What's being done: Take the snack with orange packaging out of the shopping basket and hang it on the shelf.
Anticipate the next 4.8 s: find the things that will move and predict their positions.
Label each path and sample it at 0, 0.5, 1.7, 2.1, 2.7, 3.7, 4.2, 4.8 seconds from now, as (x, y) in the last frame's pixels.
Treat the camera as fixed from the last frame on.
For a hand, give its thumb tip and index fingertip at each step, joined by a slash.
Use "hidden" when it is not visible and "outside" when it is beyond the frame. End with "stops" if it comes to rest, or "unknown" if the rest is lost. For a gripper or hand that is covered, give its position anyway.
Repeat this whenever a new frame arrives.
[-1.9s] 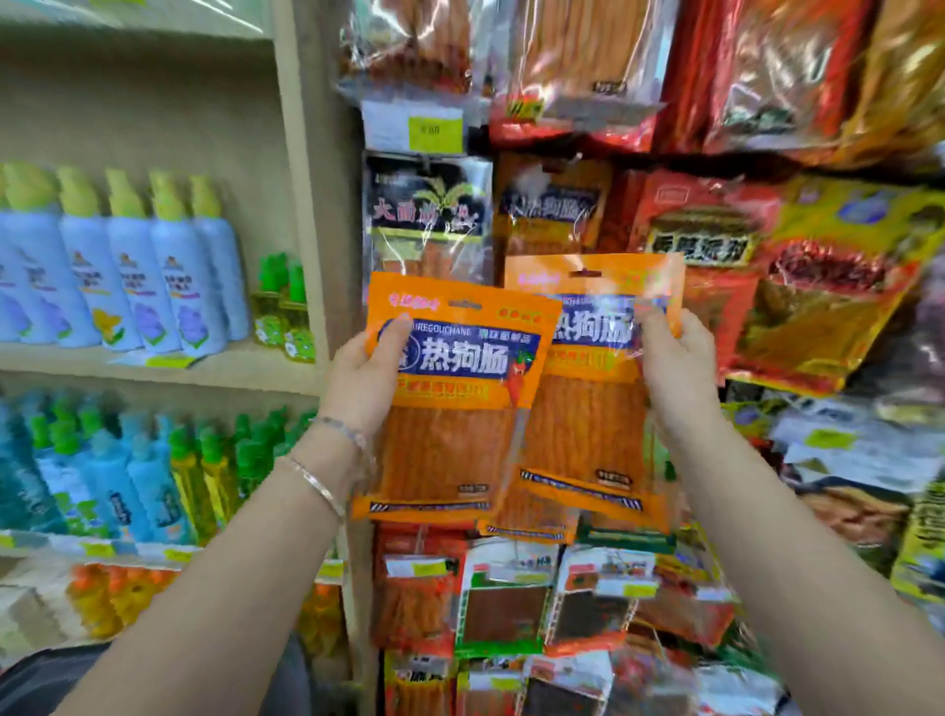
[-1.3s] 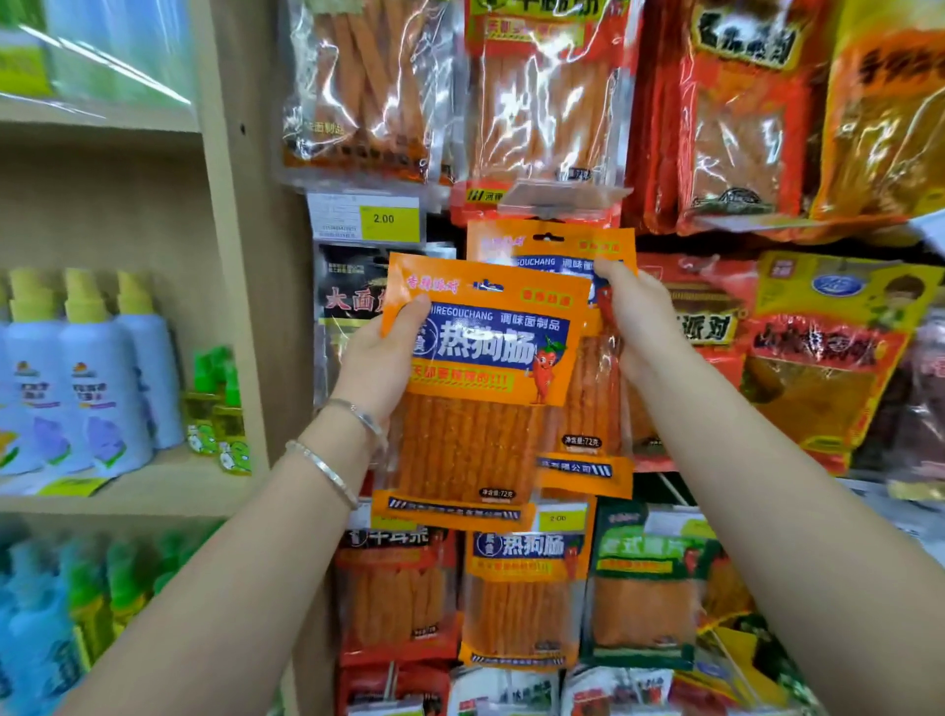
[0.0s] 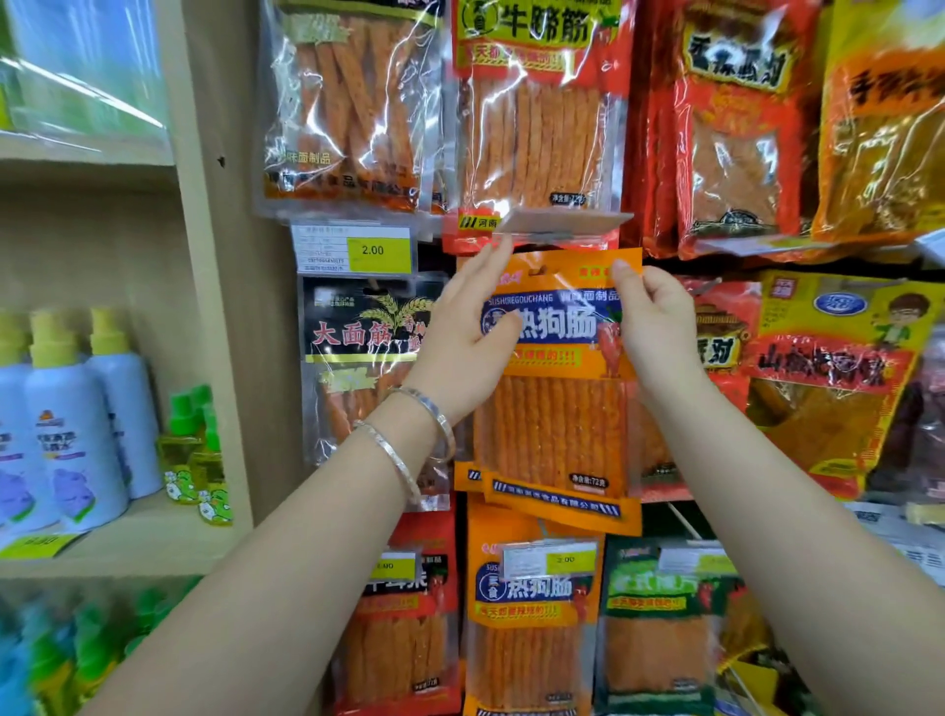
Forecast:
orange snack packet: (558, 387) (540, 387) (512, 381) stops
left hand: (513, 309)/(506, 228) (521, 306)/(500, 222) (519, 431)/(509, 393) outside unknown
right hand: (617, 258)/(609, 308) (601, 279)/(605, 310) (548, 402)/(543, 376) outside outside outside outside outside

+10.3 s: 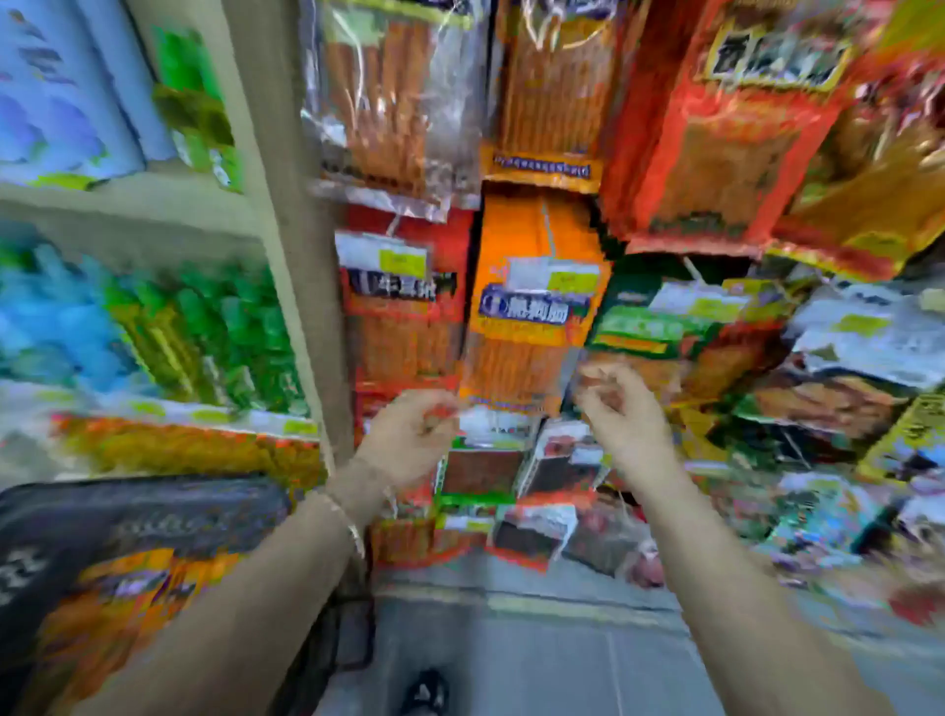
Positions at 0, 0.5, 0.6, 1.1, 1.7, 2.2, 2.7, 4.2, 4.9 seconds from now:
orange snack packet: hidden (105, 626) (105, 626) (105, 626) (105, 626) (133, 604) (19, 661) (180, 498) (369, 230)
orange snack packet: hidden hidden hidden hidden hidden hidden (142, 599) (375, 540) (662, 230)
left hand: (451, 419)/(459, 411) outside outside outside (11, 678)/(22, 664) (10, 679)/(22, 672) outside (150, 493)/(171, 507) (343, 92)/(352, 117)
right hand: (577, 391)/(579, 374) outside outside (195, 650)/(186, 657) (128, 614)/(160, 630) (161, 618)/(158, 615) (132, 594)/(129, 605) (392, 530)/(395, 535) (776, 59)/(771, 118)

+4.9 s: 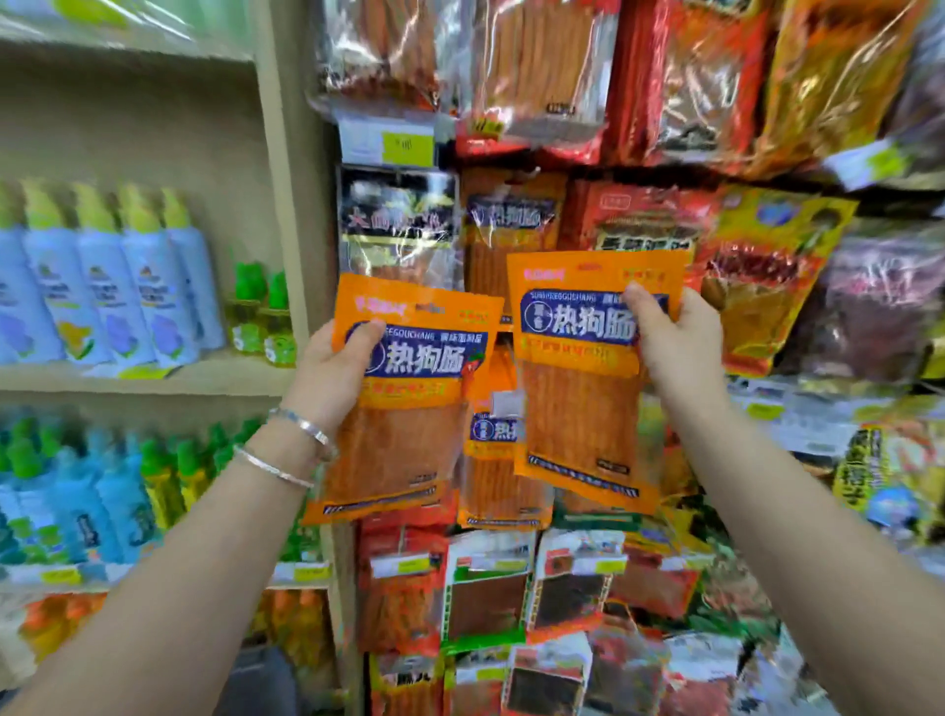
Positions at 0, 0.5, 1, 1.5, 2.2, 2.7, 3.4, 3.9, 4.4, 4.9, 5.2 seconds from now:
orange snack packet: (402, 399) (434, 305) (468, 307) (550, 287) (540, 256) (519, 254) (508, 261) hidden hidden hidden hidden
orange snack packet: (591, 376) (540, 268) (549, 252) hidden hidden hidden hidden hidden hidden hidden hidden
left hand: (379, 317)/(387, 331) (414, 227)/(415, 247) (439, 230)/(439, 245) (491, 197)/(474, 133) (500, 301)/(498, 242) (499, 308)/(482, 257) (474, 392)/(480, 366) outside outside outside outside
right hand: (626, 283)/(634, 311) (569, 190)/(573, 195) (575, 210)/(600, 191) (583, 180)/(578, 202) (571, 244)/(589, 205) (538, 279)/(530, 238) (549, 391)/(549, 375) outside outside outside outside

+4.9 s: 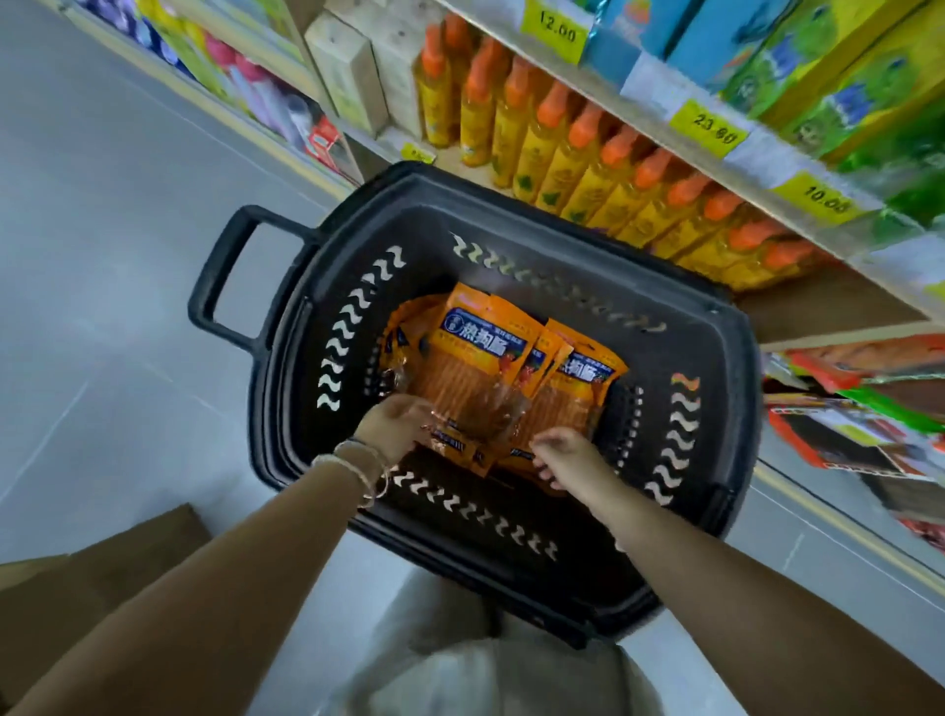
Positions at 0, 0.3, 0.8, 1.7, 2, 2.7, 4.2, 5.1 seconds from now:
orange snack packet: (470, 372) (467, 373) (481, 390) (419, 368) (441, 367) outside hidden hidden
orange snack packet: hidden hidden hidden (533, 403) (573, 421) outside hidden hidden
left hand: (417, 416)/(432, 414) (404, 405)/(414, 401) (429, 380)/(414, 391) (413, 369)/(411, 382) (435, 356)/(426, 398) outside unknown
right hand: (530, 438)/(530, 442) (479, 384)/(489, 401) (489, 406)/(500, 400) (533, 413)/(554, 406) (613, 404)/(600, 411) outside unknown

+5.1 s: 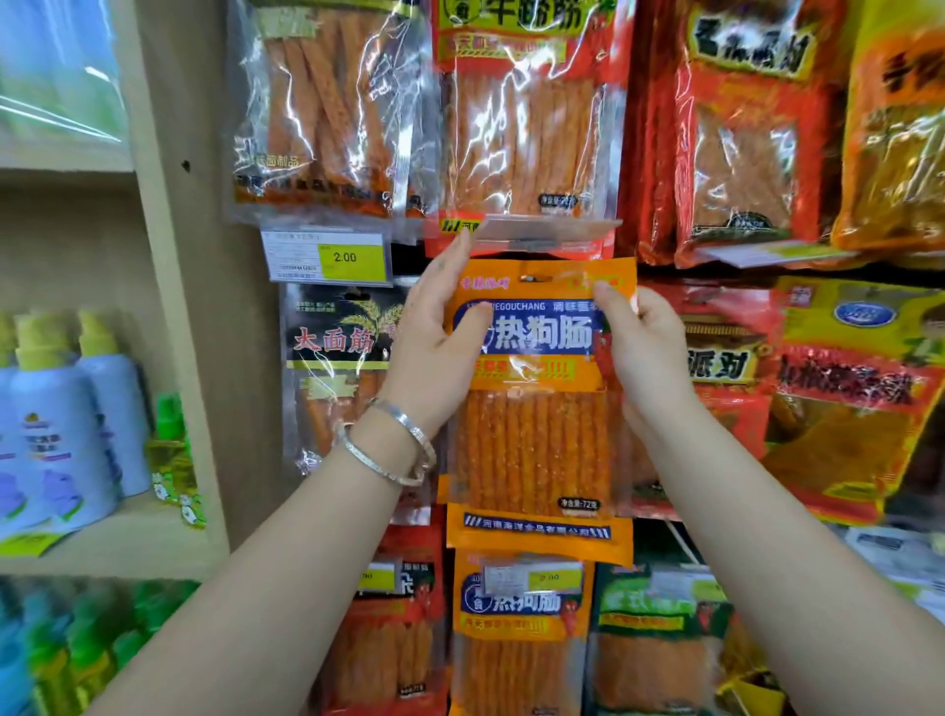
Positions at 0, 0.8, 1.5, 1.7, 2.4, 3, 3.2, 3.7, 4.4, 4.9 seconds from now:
orange snack packet: (539, 410) (525, 376) (506, 355) (498, 366) hidden hidden hidden hidden hidden hidden
left hand: (485, 300)/(467, 221) (492, 483)/(484, 404) (496, 445)/(486, 408) (486, 484)/(500, 454) outside outside outside outside outside outside
right hand: (597, 284)/(588, 305) (564, 469)/(563, 405) (536, 415)/(537, 374) (533, 450)/(533, 426) outside outside outside outside outside outside

